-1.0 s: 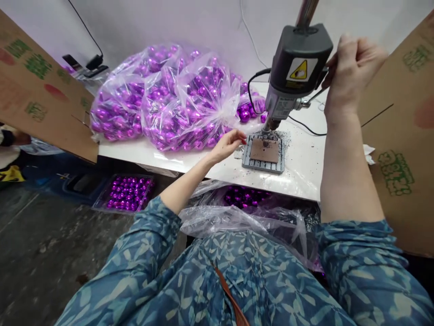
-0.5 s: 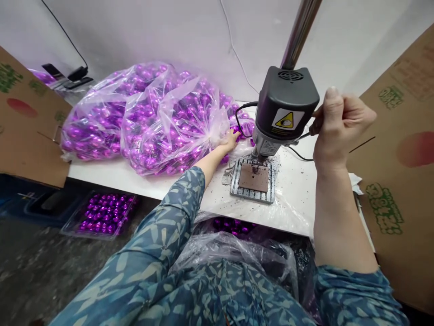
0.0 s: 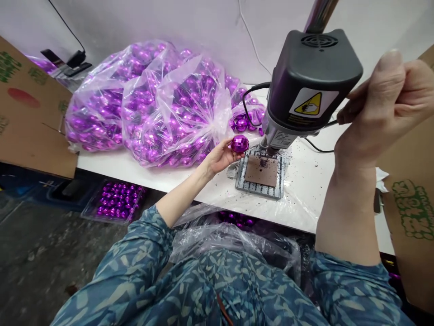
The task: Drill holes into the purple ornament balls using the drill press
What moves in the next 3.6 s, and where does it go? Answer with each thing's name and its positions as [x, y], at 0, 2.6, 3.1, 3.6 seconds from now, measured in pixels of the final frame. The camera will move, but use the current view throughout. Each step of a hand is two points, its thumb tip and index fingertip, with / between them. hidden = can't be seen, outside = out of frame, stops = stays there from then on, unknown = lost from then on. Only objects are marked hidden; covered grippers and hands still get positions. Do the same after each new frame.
shiny purple ornament ball: hidden [241, 122] [256, 160] [262, 166]
left hand: [234, 138]/[241, 136] [247, 127]/[246, 119] [256, 161]/[254, 154] [262, 174]/[258, 159]

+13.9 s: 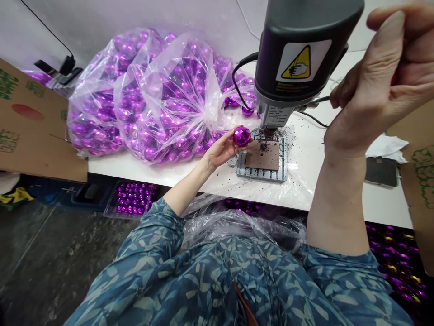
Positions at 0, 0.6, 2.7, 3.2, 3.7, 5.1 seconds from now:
shiny purple ornament ball: [241, 136] [245, 146] hidden hidden hidden hidden
drill press feed lever: [328, 98] [326, 99] [336, 105] [332, 102] [328, 98] [325, 103]
left hand: [238, 129]/[246, 128] [250, 151]/[243, 137] [261, 187]/[262, 190] [248, 116]/[252, 108] unknown
right hand: [412, 5]/[354, 20] [406, 11]/[350, 22] [354, 53]/[334, 35] unknown

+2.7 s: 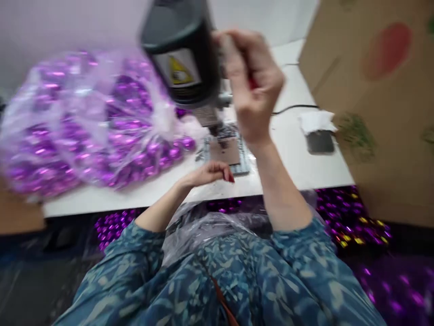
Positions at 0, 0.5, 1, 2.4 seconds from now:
drill press feed lever: [239, 92] [231, 91] [222, 88] [223, 93]
left hand: [224, 180]/[225, 183] [203, 117]/[204, 108] unknown

